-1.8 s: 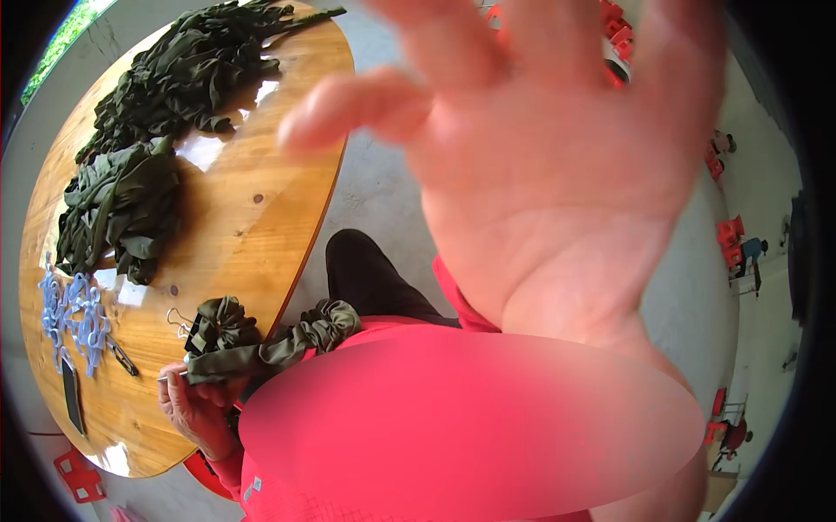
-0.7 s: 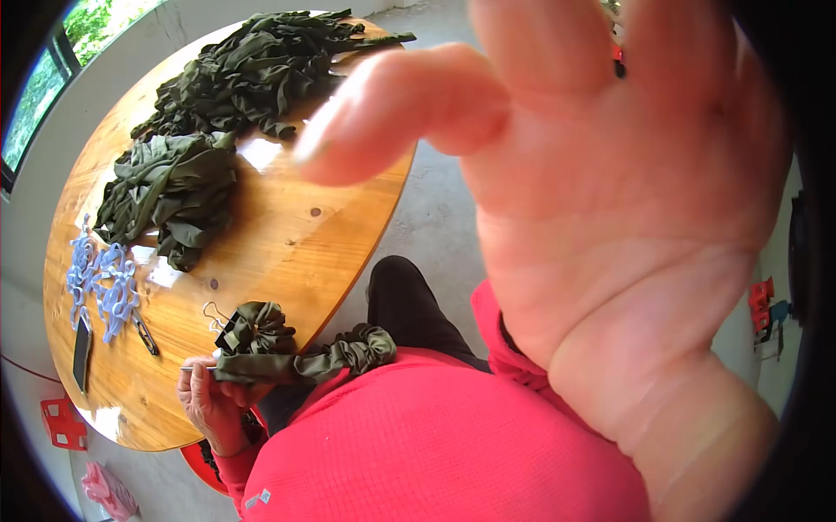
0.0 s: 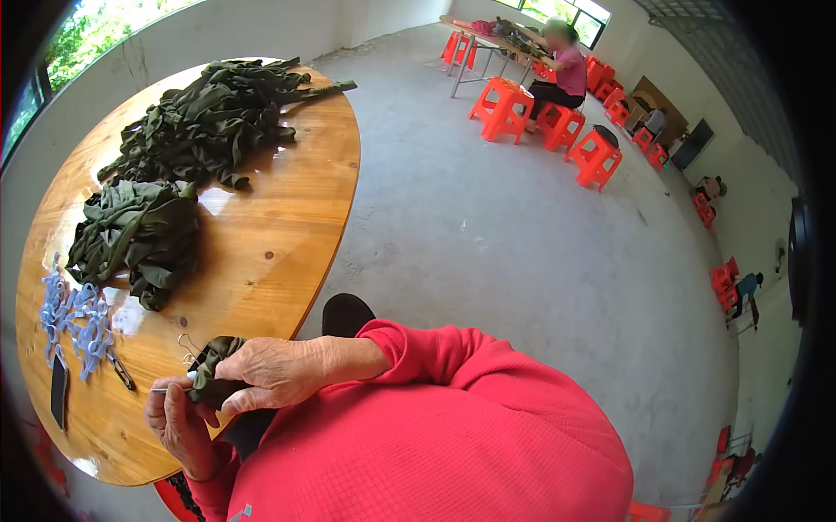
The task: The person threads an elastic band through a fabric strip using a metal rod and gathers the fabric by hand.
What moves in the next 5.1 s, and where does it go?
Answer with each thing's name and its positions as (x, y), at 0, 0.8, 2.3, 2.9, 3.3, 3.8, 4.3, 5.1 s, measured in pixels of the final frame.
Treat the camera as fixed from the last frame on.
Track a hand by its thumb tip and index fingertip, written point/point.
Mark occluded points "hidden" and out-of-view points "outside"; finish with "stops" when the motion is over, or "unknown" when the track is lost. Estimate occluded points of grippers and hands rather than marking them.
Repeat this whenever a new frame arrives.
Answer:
thin metal rod: (167, 389) (150, 360) (80, 350) (105, 316) (108, 344) (114, 326) (81, 347) hidden
light blue elastic band: (192, 376) (189, 380) hidden hidden (175, 351) (178, 351) (169, 342) (69, 251)
olive green fabric scrunchie: (217, 369) (224, 381) (191, 359) (204, 358) (237, 364) (230, 373) (250, 357) (232, 212)
olive green fabric scrunchie: (229, 356) (229, 356) (229, 356) (229, 356) (229, 356) (229, 356) (229, 356) (233, 323)
black binder clip: (193, 355) (193, 355) (193, 355) (193, 355) (193, 355) (193, 355) (193, 355) (208, 303)
left hand: (166, 383)/(184, 384) (144, 364)/(132, 352) (64, 347)/(75, 343) (78, 307)/(92, 309) (63, 332)/(71, 335) (95, 312)/(108, 305) (66, 338)/(75, 339) unknown
right hand: (231, 411)/(230, 389) (227, 376)/(230, 387) (225, 364)/(242, 373) (183, 351)/(196, 364) (227, 371)/(233, 376) (188, 359)/(202, 365) (230, 338)/(245, 347) (218, 210)/(231, 212)

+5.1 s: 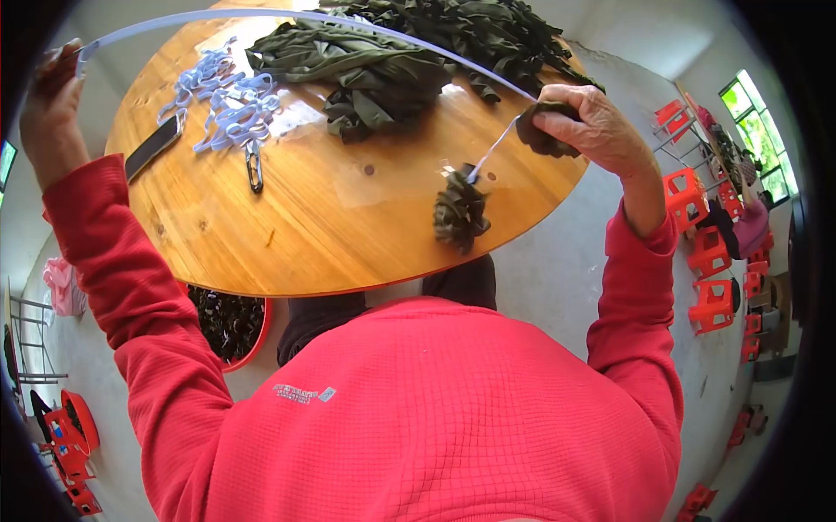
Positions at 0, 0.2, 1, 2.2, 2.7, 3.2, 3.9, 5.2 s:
thin metal rod: (63, 55) (87, 71) (240, 169) (270, 183) (270, 183) (270, 183) (293, 176) (464, 122)
light blue elastic band: (327, 18) outside (368, 212) (407, 231) (386, 212) (431, 223) (430, 197) (506, 243)
olive green fabric scrunchie: (546, 129) (554, 87) (438, 231) (453, 254) (501, 241) (524, 217) (535, 204) (542, 208)
olive green fabric scrunchie: (460, 211) (519, 145) (446, 180) stops
black binder clip: (457, 177) (531, 156) (470, 159) stops
right hand: (537, 117)/(542, 128) (552, 88)/(556, 87) (428, 231)/(440, 228) (457, 245)/(449, 242) (492, 236)/(489, 232) (502, 218)/(503, 210) (515, 208)/(513, 186) (487, 188)/(482, 198)

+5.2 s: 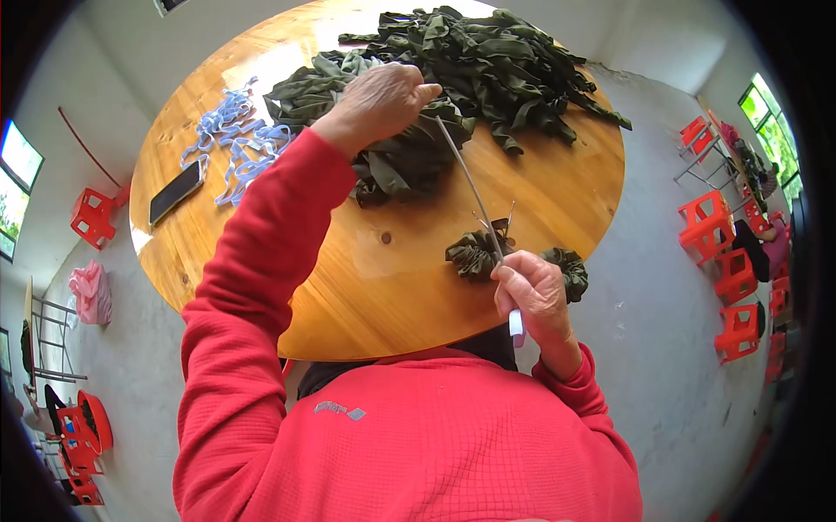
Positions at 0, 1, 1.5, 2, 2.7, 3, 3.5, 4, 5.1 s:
thin metal rod: (478, 202) (437, 198) (406, 210) (404, 221) (411, 235) (414, 235) (383, 261) (395, 264) hidden
light blue elastic band: (516, 326) (475, 334) (441, 323) (441, 321) (455, 334) (465, 342) (479, 400) (484, 395) (503, 359)
long olive green fabric tube: hidden (321, 249) (311, 269) (310, 272) (314, 284) (320, 295) (296, 277) (307, 274) (305, 247)
left hand: (429, 94)/(416, 89) (316, 190)/(328, 196) (390, 251)/(397, 248) (391, 249)/(393, 245) (409, 292)/(413, 287) (392, 285)/(396, 282) (289, 200)/(302, 197) (310, 205)/(317, 202) (362, 335)/(363, 336)
right hand: (501, 269)/(495, 279) (458, 275)/(462, 271) (416, 260)/(419, 263) (413, 270)/(420, 267) (428, 270)/(429, 277) (439, 276)/(440, 282) (456, 339)/(448, 331) (463, 333)/(453, 327) (471, 309)/(459, 294)

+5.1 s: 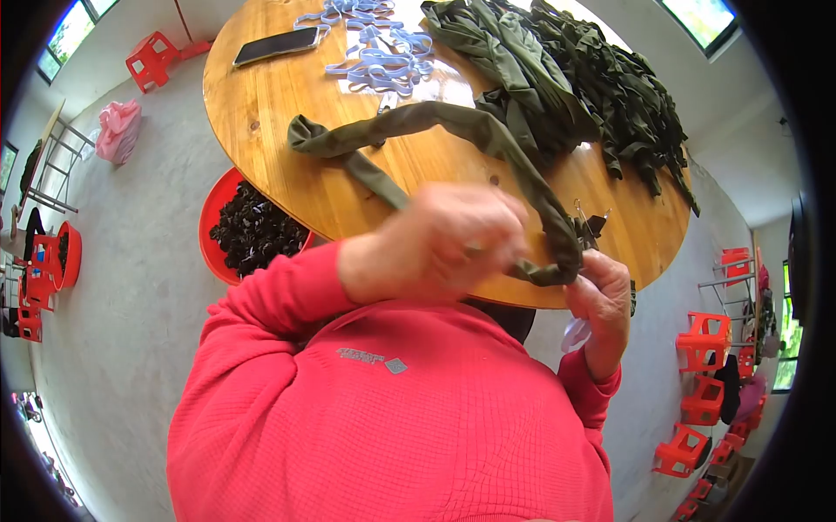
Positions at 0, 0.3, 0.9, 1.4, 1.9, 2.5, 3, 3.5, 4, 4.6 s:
light blue elastic band: (575, 335) (593, 318) (621, 287) (617, 298) (604, 302) (600, 299) (600, 307) (599, 316) (598, 315) hidden
long olive green fabric tube: (438, 144) (431, 181) (458, 217) (516, 273) (523, 271) (511, 267) (508, 264) (508, 255) (513, 256) (521, 244)
left hand: (506, 246)/(513, 245) (399, 102)/(373, 105) (342, 93)/(340, 83) (476, 253)/(489, 250) (507, 260)/(531, 250) (492, 258)/(504, 256) (409, 181)/(405, 178) (484, 235)/(487, 233) (492, 235)/(495, 232) (480, 185)/(471, 181)
right hand: (568, 277)/(562, 259) (572, 309)/(565, 301) (563, 310)/(552, 305) (547, 327)/(539, 314) (537, 304)/(535, 289) (525, 301)/(517, 298) (564, 317)/(565, 321) (522, 274)/(540, 270) (531, 267)/(539, 271) (556, 262)/(553, 260)

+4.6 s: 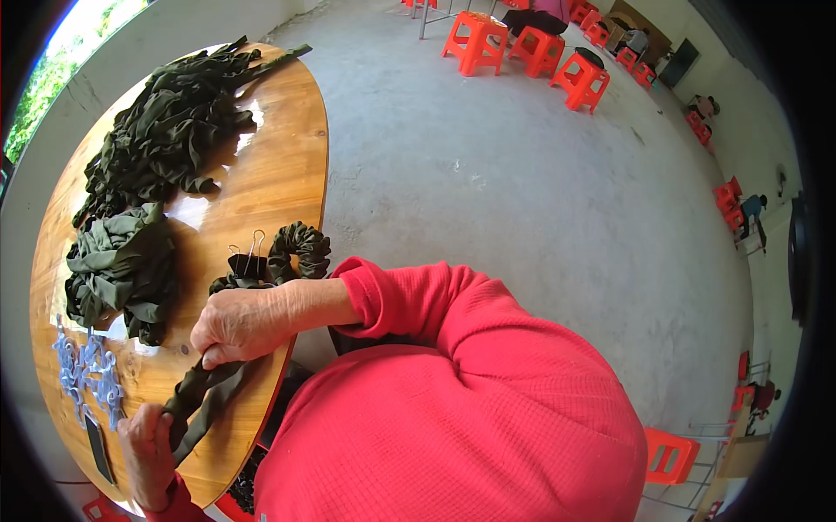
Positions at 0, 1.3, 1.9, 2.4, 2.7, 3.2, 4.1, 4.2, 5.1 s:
light blue elastic band: hidden (281, 302) hidden hidden hidden hidden (86, 395) (91, 402) hidden
olive green fabric scrunchie: (299, 253) (299, 253) (299, 253) (299, 253) (299, 253) (299, 253) (113, 365) (119, 383) (159, 344)
long olive green fabric tube: (202, 394) (200, 401) (196, 406) (201, 413) (200, 432) (182, 415) (71, 441) (74, 438) (181, 384)
olive green fabric scrunchie: (236, 287) (236, 287) (236, 287) (236, 287) (236, 287) (236, 287) (139, 376) (148, 381) (206, 405)
black binder clip: (247, 264) (247, 264) (247, 264) (247, 264) (247, 264) (247, 264) (169, 340) hidden hidden
left hand: (161, 418)/(158, 428) (182, 406)/(178, 409) (161, 448)/(154, 460) (192, 424)/(184, 429) (187, 464)/(181, 463) (176, 430)/(165, 436) unknown
right hand: (214, 369)/(219, 361) (200, 394)/(214, 375) (209, 374)/(221, 355) (208, 399)/(203, 383) (225, 373)/(227, 365) (189, 395)/(191, 388) (38, 318)/(33, 314) (50, 333)/(50, 321) (214, 335)/(220, 329)

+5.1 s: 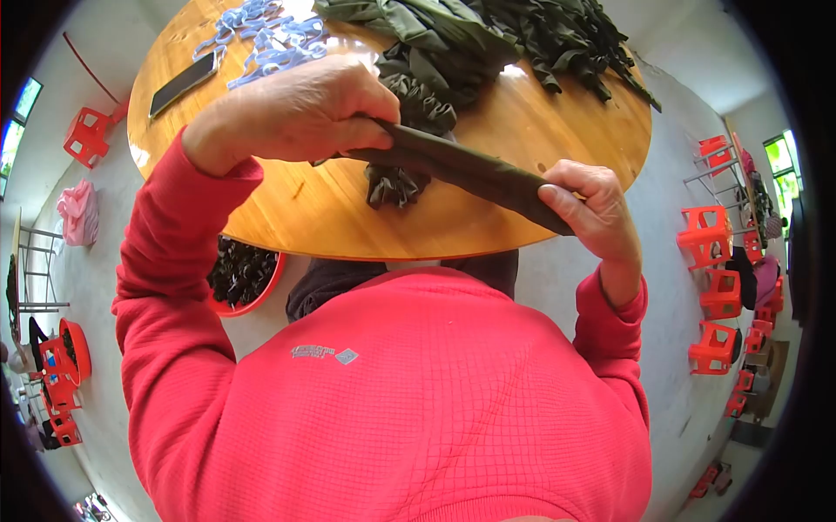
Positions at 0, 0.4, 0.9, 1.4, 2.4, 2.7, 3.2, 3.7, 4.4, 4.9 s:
long olive green fabric tube: (464, 167) (464, 175) (454, 185) (463, 187) (448, 188) (439, 147) (433, 131) (431, 164) (443, 206) (462, 207)
left hand: (384, 146)/(386, 141) (419, 158)/(402, 148) (401, 178)/(377, 163) (417, 173)/(413, 163) (405, 186)/(392, 176) (385, 134)/(403, 117) (388, 102)/(389, 100) (375, 150)/(369, 147) (390, 182)/(404, 176) (451, 175)/(449, 178)
right hand: (542, 191)/(544, 194) (491, 183)/(495, 187) (488, 198)/(491, 200) (487, 190)/(485, 181) (459, 206)/(464, 174) (488, 152)/(487, 150) (491, 134)/(488, 138) (481, 167)/(480, 173) (503, 196)/(494, 196) (495, 200)/(489, 196)

